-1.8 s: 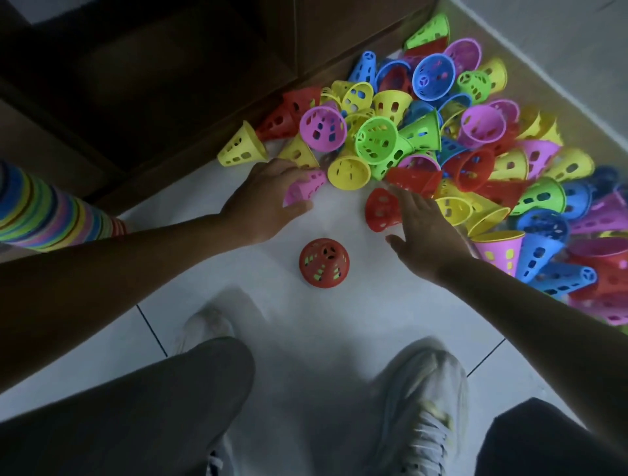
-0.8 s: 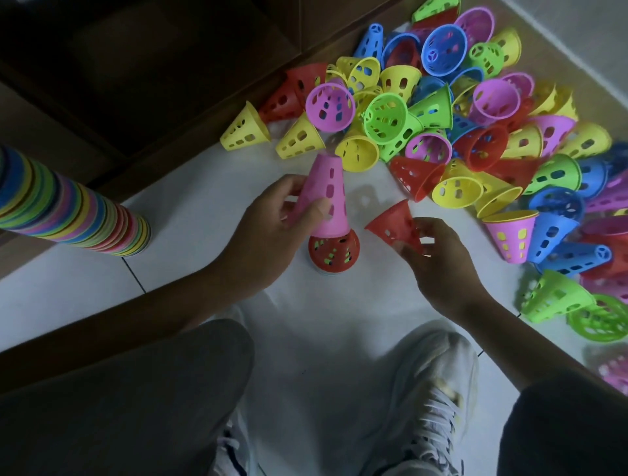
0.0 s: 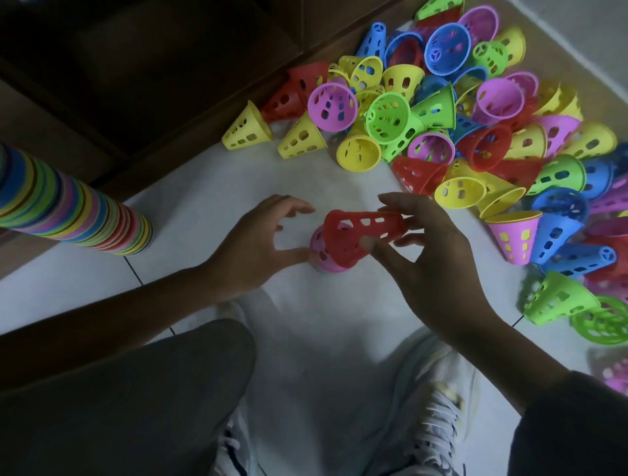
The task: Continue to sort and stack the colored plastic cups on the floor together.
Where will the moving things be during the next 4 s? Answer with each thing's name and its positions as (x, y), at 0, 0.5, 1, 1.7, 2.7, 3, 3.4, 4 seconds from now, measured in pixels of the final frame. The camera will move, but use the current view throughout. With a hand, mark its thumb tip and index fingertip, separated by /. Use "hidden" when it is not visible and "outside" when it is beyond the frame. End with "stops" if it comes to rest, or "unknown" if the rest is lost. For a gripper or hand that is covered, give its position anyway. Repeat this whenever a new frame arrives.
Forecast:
red perforated cup: (361, 234) (335, 246) (335, 246) (335, 246) hidden hidden hidden hidden
yellow perforated cup: (247, 129) (247, 129) (256, 124) (253, 177) (281, 235) (316, 220) (339, 225) (335, 243)
red perforated cup: (418, 175) (418, 175) (418, 175) (403, 190) (335, 250) (335, 265) (335, 265) hidden
left hand: (318, 253)/(314, 209) (280, 182)/(270, 145) (275, 162)/(264, 119) (270, 167)/(252, 156) (283, 199)/(295, 208) (307, 179)/(320, 171) (324, 203)/(339, 184) (289, 193)/(296, 186)
right hand: (366, 241)/(384, 199) (327, 240)/(336, 207) (412, 198)/(436, 158) (387, 221)/(409, 179) (337, 269)/(349, 218) (326, 284)/(348, 212) (369, 244)/(377, 204) (340, 258)/(350, 223)

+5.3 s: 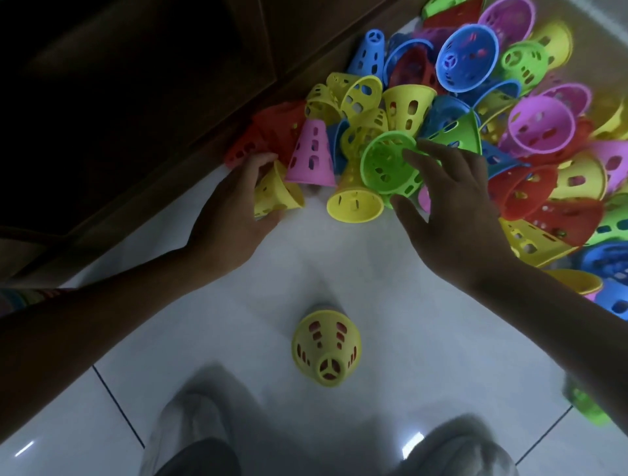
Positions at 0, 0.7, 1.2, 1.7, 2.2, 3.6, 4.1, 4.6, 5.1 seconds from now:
yellow perforated cup: (277, 191) (276, 256) (314, 348) (327, 359) (327, 359) hidden hidden hidden hidden
green perforated cup: (390, 164) (390, 188) (410, 306) (395, 306) (361, 440) (343, 268) (343, 268) (343, 268) hidden
red perforated cup: (247, 147) (247, 147) (247, 147) (247, 147) (247, 147) (250, 175) (252, 222) (288, 241) (354, 269)
yellow perforated cup: (355, 199) (355, 199) (355, 199) (355, 199) (355, 199) (355, 199) (355, 199) (369, 212) (392, 201)
left hand: (286, 214)/(275, 159) (297, 281)/(278, 228) (351, 389)/(339, 306) (332, 408)/(340, 319) (286, 320)/(295, 275) (261, 195)/(243, 129) (259, 247)/(240, 192) (285, 265)/(267, 216) (365, 291)/(353, 232)
right hand: (396, 197)/(411, 153) (421, 199)/(418, 180) (385, 247)/(416, 199) (375, 303)/(388, 269) (370, 287)/(356, 236) (371, 232)/(361, 202) (376, 229)/(385, 216) (390, 235)/(393, 233) (424, 228)/(435, 231)

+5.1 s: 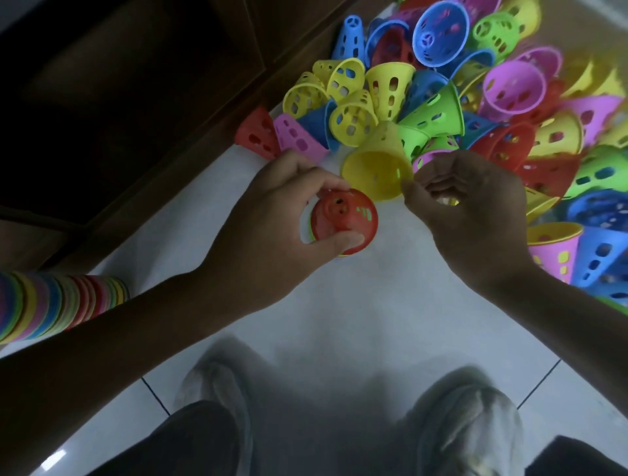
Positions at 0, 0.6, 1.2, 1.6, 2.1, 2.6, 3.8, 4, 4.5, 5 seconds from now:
yellow perforated cup: (378, 165) (356, 162) (340, 223) (338, 224) (338, 224) (338, 224) hidden hidden hidden hidden
pink perforated cup: (298, 138) (298, 138) (298, 138) (298, 138) (304, 145) (314, 150) (343, 264) (343, 264) (343, 264) hidden
green perforated cup: (412, 141) (412, 141) (412, 141) (412, 141) (412, 141) (397, 145) (417, 236) (401, 267) (344, 232) (348, 246)
green cup with pink cup nested inside: (435, 154) (435, 154) (435, 154) (435, 154) (420, 178) (429, 179) (445, 303) (440, 339) (462, 310) (447, 282)
left hand: (356, 240)/(342, 191) (351, 172)/(342, 160) (343, 247)/(338, 194) (303, 169)/(299, 151) (317, 138)/(283, 148) (327, 151)/(308, 154) (370, 260)/(350, 158) (402, 263)/(394, 179) (361, 219)/(345, 192) (357, 235)/(334, 193)
right hand: (408, 185)/(417, 186) (398, 195)/(406, 190) (412, 176)/(426, 133) (408, 163)/(425, 132) (409, 161)/(426, 144) (421, 147)/(423, 155) (442, 226)/(434, 255) (430, 250)/(425, 276) (474, 244)/(439, 264) (489, 228)/(451, 231)

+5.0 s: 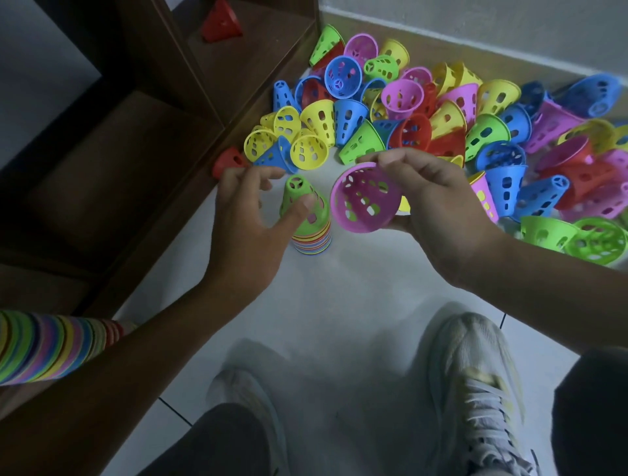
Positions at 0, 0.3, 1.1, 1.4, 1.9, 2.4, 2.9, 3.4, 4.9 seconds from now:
green cup with pink cup nested inside: (365, 197) (355, 186) (291, 154) (294, 196) (304, 209) (304, 209) (304, 209) (304, 209) hidden
red perforated cup: (230, 163) (230, 163) (230, 163) (230, 163) (230, 163) (239, 166) (243, 169) (250, 180) (291, 220)
yellow perforated cup: (402, 189) (402, 189) (402, 189) (402, 189) (402, 189) (402, 189) (395, 179) (393, 179) (291, 165)
yellow perforated cup: (451, 162) (451, 162) (451, 162) (451, 162) (451, 162) (451, 162) (420, 164) (415, 163) (331, 144)
left hand: (308, 199)/(286, 179) (317, 180)/(310, 191) (310, 188)/(282, 149) (305, 217)/(282, 183) (280, 227)/(267, 200) (245, 195)/(236, 165) (251, 198)/(246, 164) (274, 197)/(247, 164) (263, 172)/(277, 158)
right hand: (383, 162)/(362, 171) (378, 162)/(361, 148) (372, 169)/(366, 153) (422, 197)/(423, 179) (419, 187)/(429, 166) (391, 180)/(421, 162) (378, 189)/(403, 162) (377, 192)/(395, 159) (288, 207)/(299, 155)

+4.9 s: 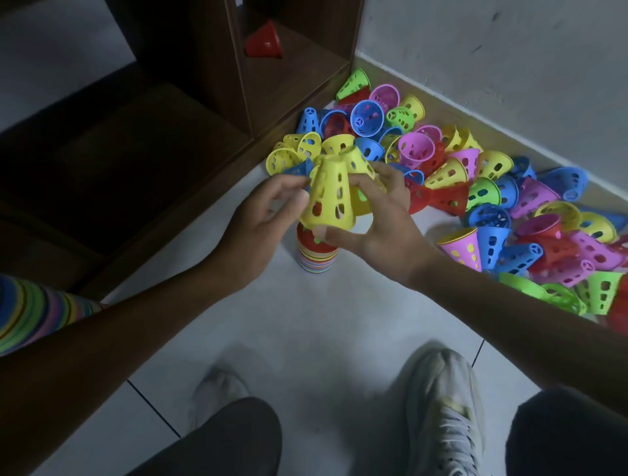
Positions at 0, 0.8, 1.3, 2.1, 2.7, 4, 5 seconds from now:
yellow perforated cup: (329, 194) (316, 233) hidden hidden hidden hidden hidden
yellow perforated cup: (359, 180) (334, 174) (316, 231) stops
blue and red perforated cups: (414, 193) (414, 193) (414, 193) (414, 193) (409, 179) (423, 211) (373, 122)
yellow perforated cup: (324, 175) (324, 175) (324, 175) (324, 175) (324, 175) (331, 174) (306, 135)
left hand: (303, 195)/(313, 184) (301, 226)/(297, 197) (269, 190)/(266, 168) (299, 110)/(295, 96) (333, 149)/(331, 132) (322, 169)/(317, 163) (288, 166)/(286, 160)
right hand: (317, 230)/(333, 185) (326, 221)/(320, 165) (330, 269)/(303, 215) (411, 187)/(407, 149) (402, 183)/(413, 157) (426, 203)/(420, 210) (382, 97)/(364, 118)

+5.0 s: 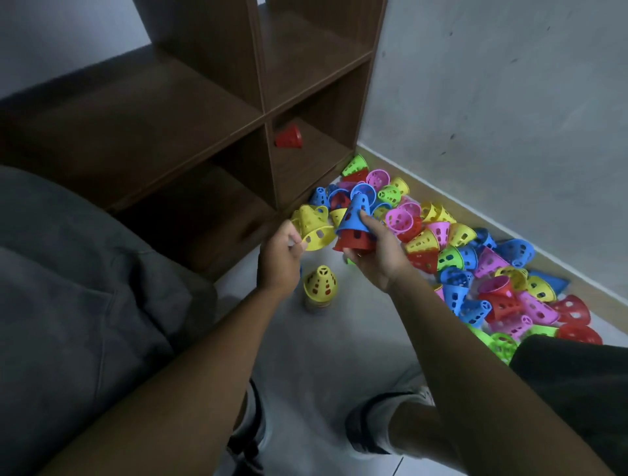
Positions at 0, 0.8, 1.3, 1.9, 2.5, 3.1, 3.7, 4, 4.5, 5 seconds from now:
blue and red perforated cups: (355, 224) (350, 273) (361, 246) (339, 265) (353, 283) (353, 288) (353, 288) (353, 288) hidden hidden
yellow perforated cup: (313, 228) (320, 275) (322, 285) (328, 292) hidden hidden hidden hidden hidden hidden
blue perforated cup: (306, 243) (306, 243) (306, 243) (306, 243) (306, 243) (287, 268) (293, 283) (326, 254) (355, 267) (364, 285)
pink cup with yellow cup nested inside: (439, 292) (439, 292) (439, 292) (439, 292) (439, 292) (426, 294) (414, 307) (414, 271) (427, 243) (417, 288)
left hand: (301, 247)/(299, 246) (328, 285)/(302, 257) (325, 301)/(314, 276) (333, 304)/(322, 288) (324, 316)/(323, 306) (298, 273)/(280, 256) (308, 278)/(301, 280) (329, 243)/(313, 240) (366, 284)/(356, 259) (374, 299)/(365, 277)
right hand: (358, 215)/(349, 221) (346, 264)/(337, 266) (358, 241)/(357, 244) (336, 266)/(344, 257) (347, 297)/(362, 274) (413, 296)/(427, 281) (428, 310)/(429, 303) (431, 276)/(426, 287) (447, 261)/(425, 264) (437, 301)/(418, 308)

